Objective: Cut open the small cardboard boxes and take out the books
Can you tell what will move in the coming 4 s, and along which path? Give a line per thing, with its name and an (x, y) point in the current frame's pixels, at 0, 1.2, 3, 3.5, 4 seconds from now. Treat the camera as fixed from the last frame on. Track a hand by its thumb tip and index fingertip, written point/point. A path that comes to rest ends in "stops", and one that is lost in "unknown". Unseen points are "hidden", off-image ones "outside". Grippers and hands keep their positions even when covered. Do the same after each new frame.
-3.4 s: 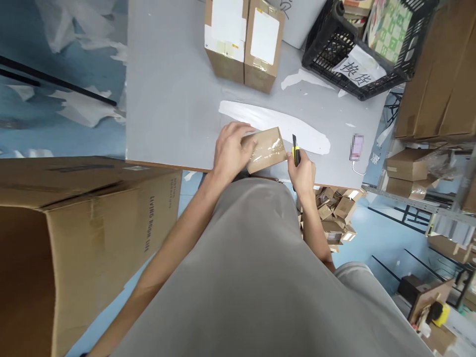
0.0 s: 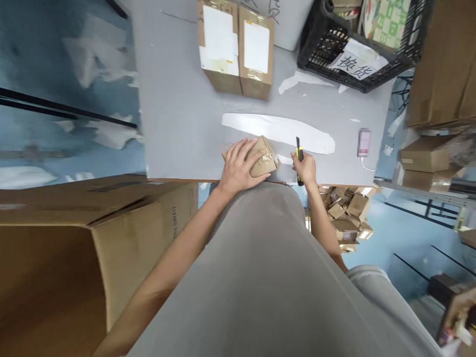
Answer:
small taped cardboard box: (257, 159) (265, 163) (267, 162) (267, 163) (271, 162)
yellow and black utility knife: (300, 156) (287, 158) hidden (289, 164) (307, 166)
left hand: (270, 174)/(265, 153) (253, 170)/(249, 157) stops
right hand: (293, 153)/(292, 160) (283, 158)/(284, 160) unknown

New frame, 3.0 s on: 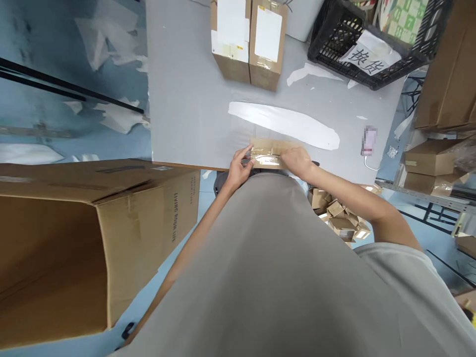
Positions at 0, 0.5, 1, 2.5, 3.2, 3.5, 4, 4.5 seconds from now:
yellow and black utility knife: hidden (292, 156) (310, 160) (299, 132) (267, 162) (264, 160) (262, 165) (259, 158)
left hand: (257, 159)/(252, 145) (257, 159)/(252, 145) (257, 158)/(253, 145) (252, 142)/(256, 136) (262, 144)/(254, 139) (260, 144)/(254, 139) stops

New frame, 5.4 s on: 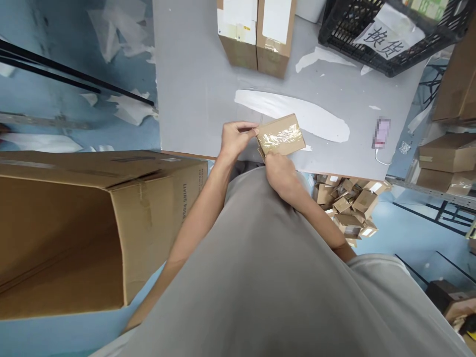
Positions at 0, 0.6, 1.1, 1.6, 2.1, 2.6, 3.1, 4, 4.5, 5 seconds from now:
small taped cardboard box: (280, 137) (281, 138) (284, 137) (282, 137) (283, 136) (285, 140) (287, 141) (268, 149) (257, 146) (259, 136)
yellow and black utility knife: (295, 146) (312, 145) (309, 146) (306, 142) (304, 142) (306, 146) (310, 147) (315, 148) (315, 154) (315, 154)
left hand: (260, 132)/(259, 126) (268, 131)/(270, 122) (293, 146)/(296, 138) (293, 147)/(296, 135) (292, 146)/(296, 136) (297, 157)/(298, 141) (296, 157)/(297, 141) (253, 159)/(252, 140) (229, 152)/(225, 137) unknown

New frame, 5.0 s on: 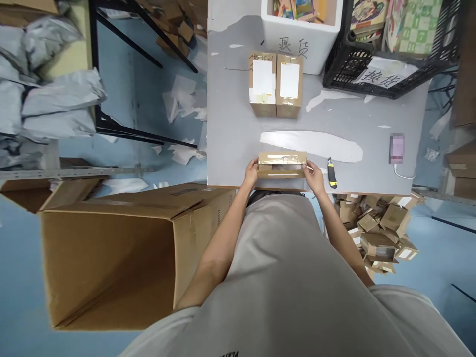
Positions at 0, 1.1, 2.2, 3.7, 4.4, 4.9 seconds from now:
small taped cardboard box: (282, 166) (281, 166) (278, 165) (276, 165) (259, 166) (259, 166)
white foam wrapping sheet: hidden (282, 166) (269, 166) (270, 167) (332, 160) (344, 150)
right hand: (303, 162)/(302, 160) (293, 164)/(298, 150) (278, 171)/(285, 166) (282, 169)/(284, 172) (362, 164)/(352, 167) (369, 164)/(359, 154)

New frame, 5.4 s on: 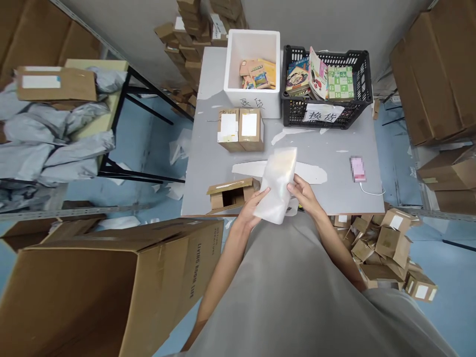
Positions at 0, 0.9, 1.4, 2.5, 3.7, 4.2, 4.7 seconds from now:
white foam wrapping sheet: (277, 184) (266, 195) (264, 190) (295, 182) (288, 183) (291, 187) (297, 181)
small yellow and green book: hidden hidden hidden hidden (287, 186) (279, 191) (279, 178)
right hand: (286, 184)/(280, 176) (287, 189)/(288, 191) (286, 182)/(286, 178) (281, 196)/(277, 197) (289, 185)/(293, 185) (284, 191)/(285, 188) (283, 192)/(281, 192)

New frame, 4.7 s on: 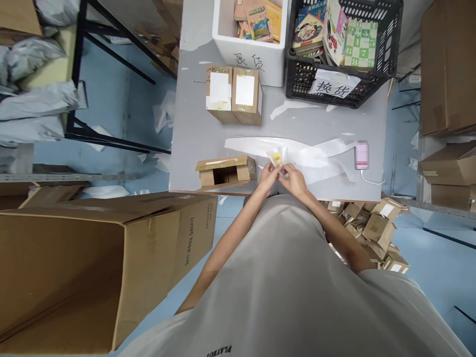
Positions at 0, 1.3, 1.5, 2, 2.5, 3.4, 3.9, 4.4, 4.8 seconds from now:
white foam wrapping sheet: (297, 164) (299, 168) (279, 171) (312, 169) stops
small yellow and green book: (277, 159) (284, 161) (287, 163) (294, 147) (289, 140) (275, 136) (279, 149) (277, 137) (278, 149)
left hand: (280, 163)/(278, 163) (246, 154)/(245, 160) (224, 146)/(224, 152) (273, 139)/(269, 139) (275, 141)/(274, 137) (273, 162)/(275, 150) (265, 157)/(262, 154) (276, 159)/(277, 152) (266, 152)/(260, 141)
right hand: (279, 175)/(278, 174) (287, 161)/(290, 162) (286, 162)/(290, 164) (298, 148)/(301, 149) (297, 145)/(298, 141) (271, 155)/(271, 145) (284, 151)/(280, 145) (270, 161)/(273, 141) (290, 149)/(287, 142)

